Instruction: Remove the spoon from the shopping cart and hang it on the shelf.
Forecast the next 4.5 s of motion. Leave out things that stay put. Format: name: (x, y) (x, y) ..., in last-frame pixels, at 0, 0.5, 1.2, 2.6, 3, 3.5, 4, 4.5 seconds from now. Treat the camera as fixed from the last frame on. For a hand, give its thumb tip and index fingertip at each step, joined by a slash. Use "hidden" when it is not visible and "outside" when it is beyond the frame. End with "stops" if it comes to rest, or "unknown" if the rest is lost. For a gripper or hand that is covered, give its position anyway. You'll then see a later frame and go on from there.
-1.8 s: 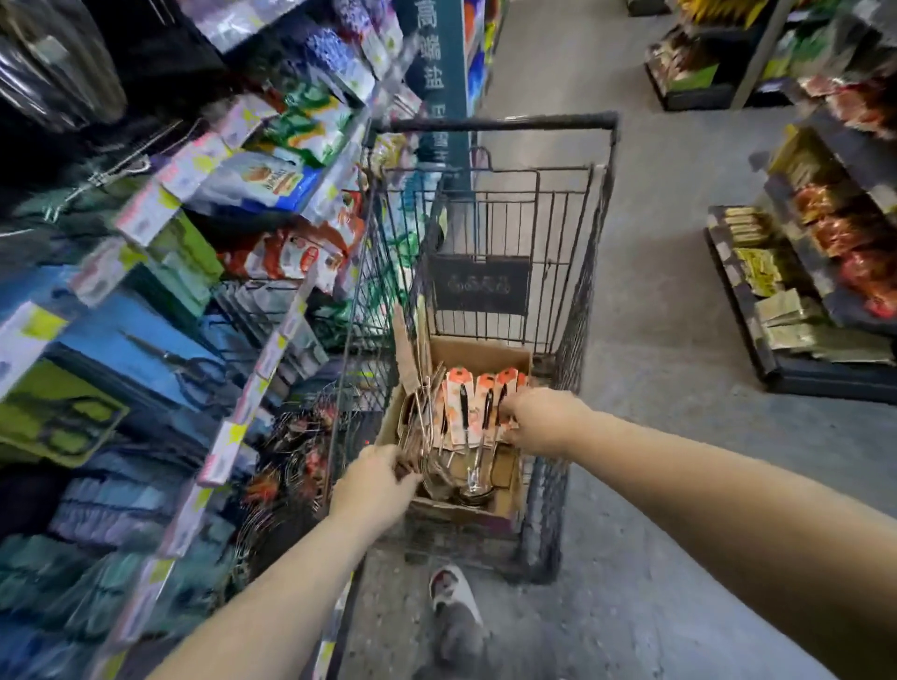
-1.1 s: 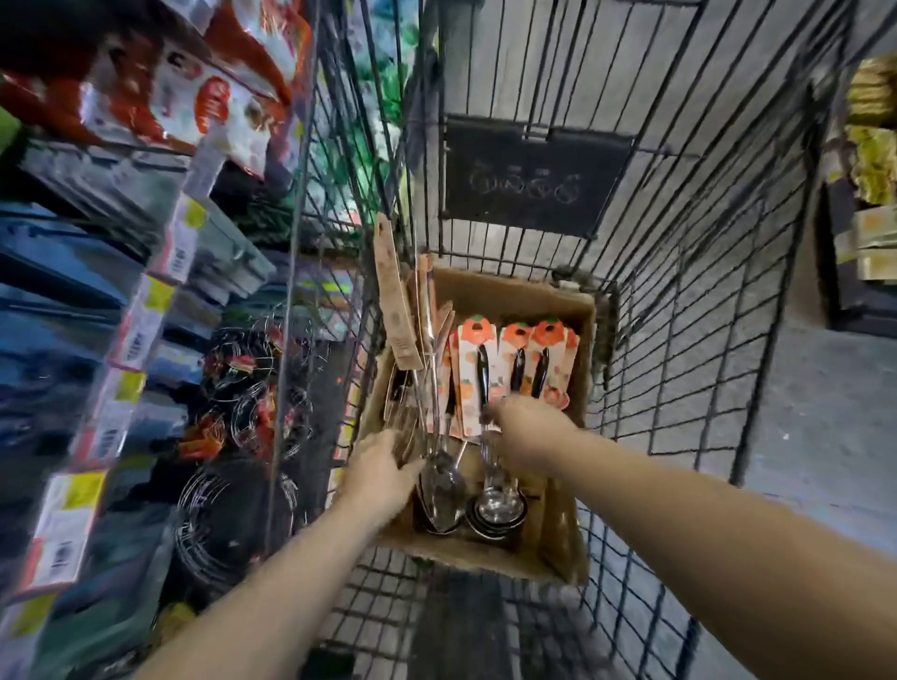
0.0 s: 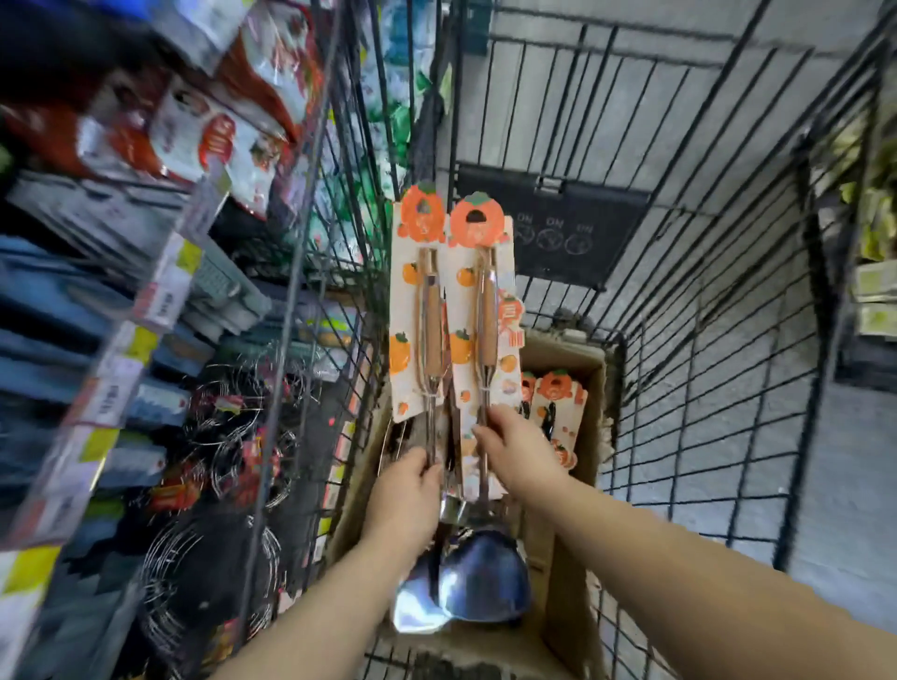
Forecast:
steel spatula with wooden handle on orange-print card: (429, 421) (409, 379) hidden hidden hidden hidden hidden hidden
steel spatula with wooden handle on orange-print card: (484, 416) (563, 350) hidden hidden hidden hidden hidden hidden
left hand: (437, 461)/(436, 477) (431, 434)/(435, 443) unknown
right hand: (473, 420)/(471, 421) (550, 370)/(531, 364) unknown

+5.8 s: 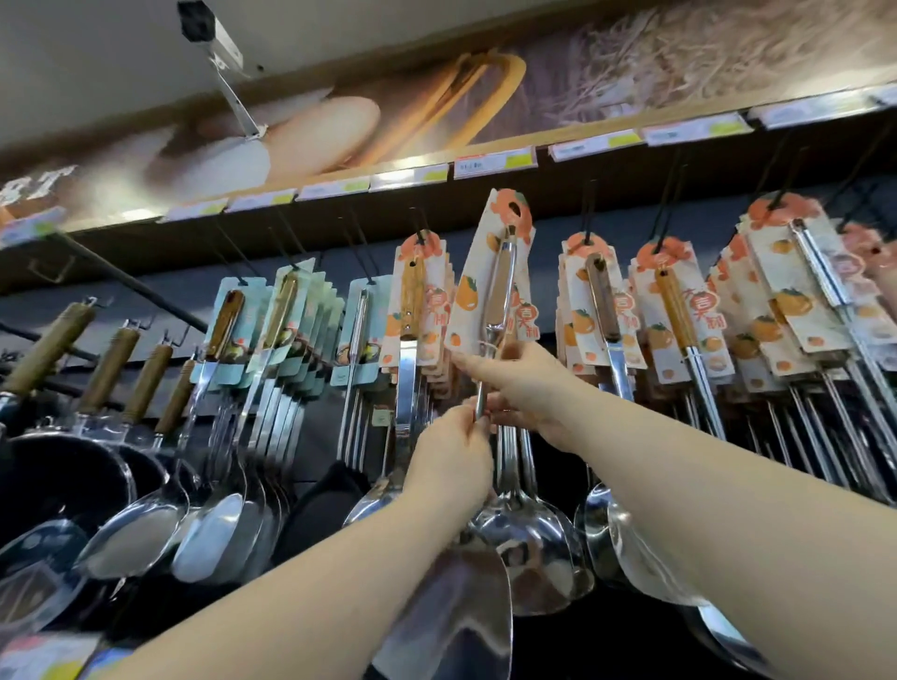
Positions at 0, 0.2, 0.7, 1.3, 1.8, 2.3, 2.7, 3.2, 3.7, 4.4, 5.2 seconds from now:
steel spatula with wooden handle on orange-print card: (482, 393) (497, 380) (484, 368) (497, 355) (506, 392) (508, 403) (506, 403) (493, 395) hidden hidden hidden
left hand: (482, 410)/(498, 434) (500, 397)/(517, 420) (488, 374)/(506, 394) (505, 354)/(516, 362) (522, 454)/(514, 450) (517, 455)/(510, 468) (518, 456)/(499, 440) (583, 532)/(556, 505) unknown
right hand: (448, 358)/(474, 358) (463, 357)/(494, 343) (464, 332)/(497, 313) (482, 313)/(500, 308) (491, 372)/(506, 370) (492, 382)/(506, 382) (494, 409)/(525, 385) (639, 521)/(671, 522) unknown

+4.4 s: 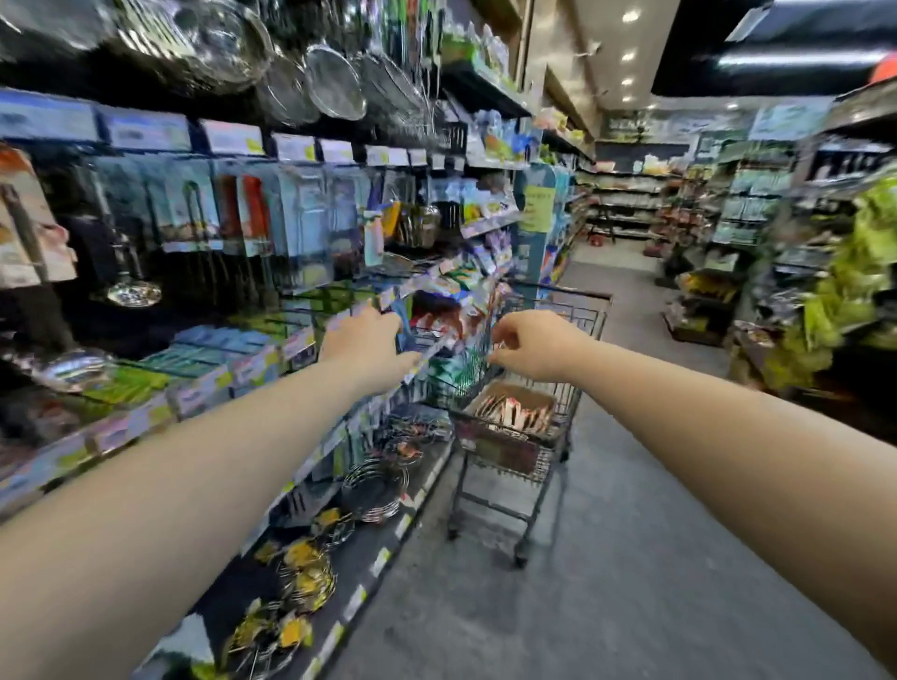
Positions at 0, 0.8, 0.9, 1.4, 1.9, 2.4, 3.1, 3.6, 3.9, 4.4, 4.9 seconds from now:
steel ladle with black handle on orange-print card: hidden (512, 423) (512, 423) (512, 423) (512, 423) (512, 423) (511, 432) (508, 428) (504, 426) (505, 394) (503, 356)
steel ladle with black handle on orange-print card: hidden (529, 428) (529, 428) (529, 428) (529, 428) (529, 428) (528, 440) (529, 437) (533, 438) (527, 401) (524, 360)
left hand: (421, 350)/(394, 330) (511, 374)/(498, 370) (516, 378)/(505, 371) (527, 381)/(515, 380) (510, 395)/(500, 396) (507, 424)/(501, 425) (514, 439)/(510, 439) (507, 436)/(507, 433) (503, 433)/(506, 431) (506, 399)/(508, 401) (503, 362)/(506, 362)
right hand: (483, 350)/(494, 341) (551, 370)/(554, 367) (556, 374)/(558, 370) (551, 382)/(550, 384) (533, 395)/(533, 398) (524, 424)/(526, 428) (524, 440)/(524, 445) (525, 437)/(525, 442) (529, 440)/(528, 445) (524, 403)/(519, 403) (523, 364)/(519, 365)

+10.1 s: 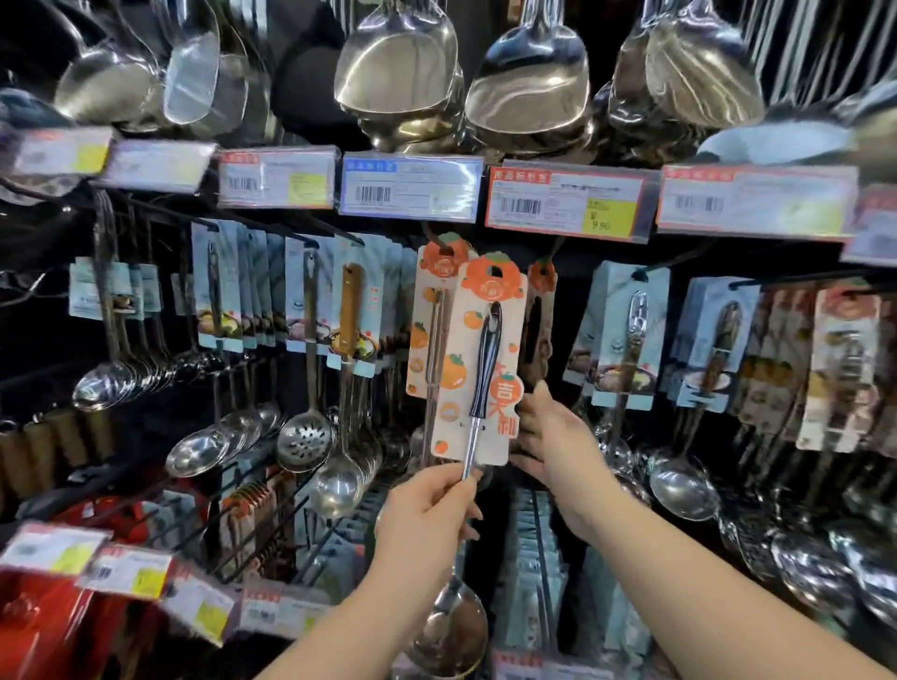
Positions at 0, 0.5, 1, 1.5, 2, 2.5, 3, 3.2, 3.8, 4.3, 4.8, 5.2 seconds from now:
steel ladle with black handle on orange-print card: (471, 451) (534, 474) (534, 449) (534, 402) (529, 387) (523, 396) hidden hidden hidden hidden hidden hidden
left hand: (470, 474)/(492, 487) (537, 498)/(569, 504) (535, 473)/(562, 484) (537, 445)/(543, 428) (518, 439)/(517, 421) (502, 559)/(484, 516) outside unknown
right hand: (525, 383)/(492, 400) (549, 386)/(531, 393) (546, 371)/(529, 375) (543, 354)/(535, 360) (533, 353)/(534, 356) (542, 499)/(551, 480) outside unknown

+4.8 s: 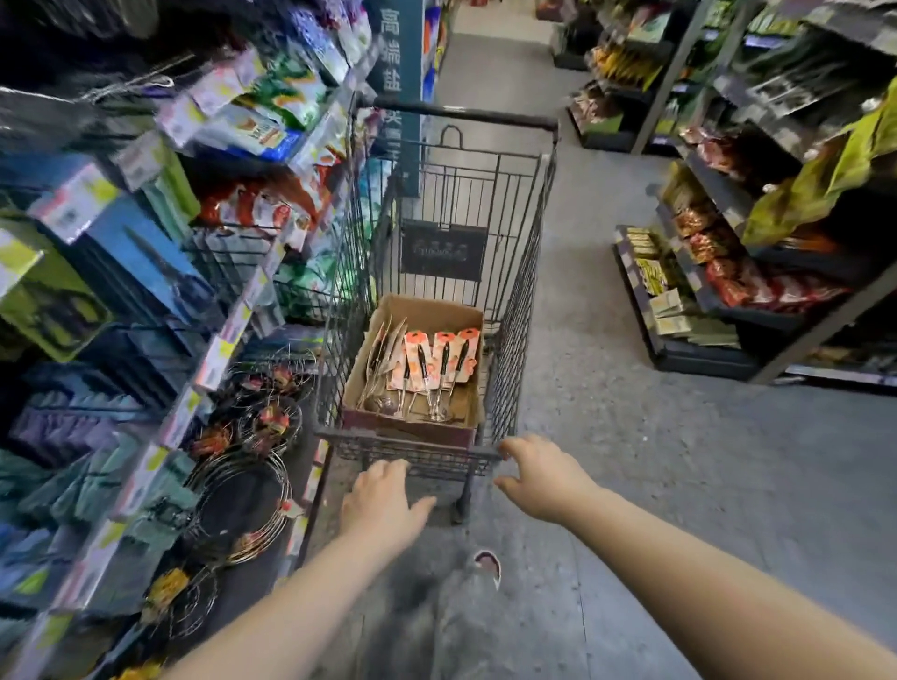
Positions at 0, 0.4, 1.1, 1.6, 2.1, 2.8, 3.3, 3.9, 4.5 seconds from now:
steel ladle with black handle on orange-print card: (426, 381) (426, 381) (426, 381) (428, 389) (434, 346) (406, 299) (149, 506) hidden hidden
large steel ladle with black handle on orange-print card: (455, 380) (455, 380) (455, 380) (456, 387) (453, 347) (458, 280) (245, 381) hidden hidden
left hand: (434, 489)/(404, 458) (422, 383)/(398, 372) (424, 389)/(418, 388) (434, 397)/(430, 402) (434, 358)/(438, 354) (410, 309)/(416, 306) (177, 521)/(215, 512) unknown
right hand: (492, 473)/(497, 448) (478, 369)/(479, 363) (447, 385)/(448, 386) (450, 394)/(451, 401) (447, 357)/(443, 360) (458, 298)/(453, 305) (268, 419)/(297, 438) unknown

